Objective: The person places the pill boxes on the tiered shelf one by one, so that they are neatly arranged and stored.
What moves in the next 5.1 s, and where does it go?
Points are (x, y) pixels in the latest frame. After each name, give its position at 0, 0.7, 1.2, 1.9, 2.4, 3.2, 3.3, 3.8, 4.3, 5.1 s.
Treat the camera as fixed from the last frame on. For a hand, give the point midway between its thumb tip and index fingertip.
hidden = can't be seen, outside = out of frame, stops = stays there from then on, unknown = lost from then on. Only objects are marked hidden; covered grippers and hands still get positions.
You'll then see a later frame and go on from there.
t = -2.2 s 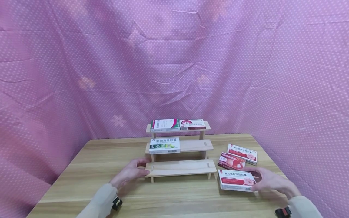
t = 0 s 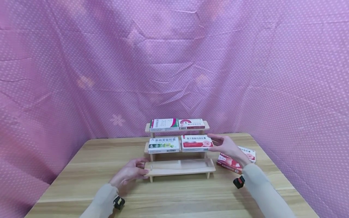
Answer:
right hand: (205, 142) (203, 141) (202, 141) (202, 141) (202, 141) (210, 143) (212, 144) (221, 151) (233, 158) (233, 163)

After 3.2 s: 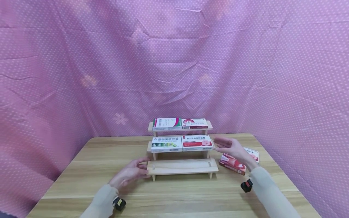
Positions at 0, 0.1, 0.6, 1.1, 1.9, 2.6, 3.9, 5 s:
right hand: (213, 143) (215, 144) (224, 151) (236, 158) (235, 164) (231, 167) (232, 163) (234, 166)

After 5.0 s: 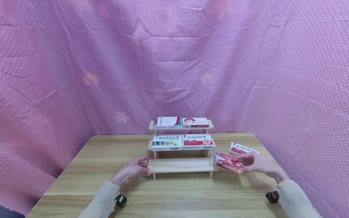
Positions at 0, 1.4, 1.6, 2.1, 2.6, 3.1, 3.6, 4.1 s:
small red pill box: (229, 163) (196, 165) (192, 164) (181, 165) (172, 165) (168, 165) stops
right hand: (234, 165) (201, 164) (197, 164) (187, 165) (177, 165) (173, 164) stops

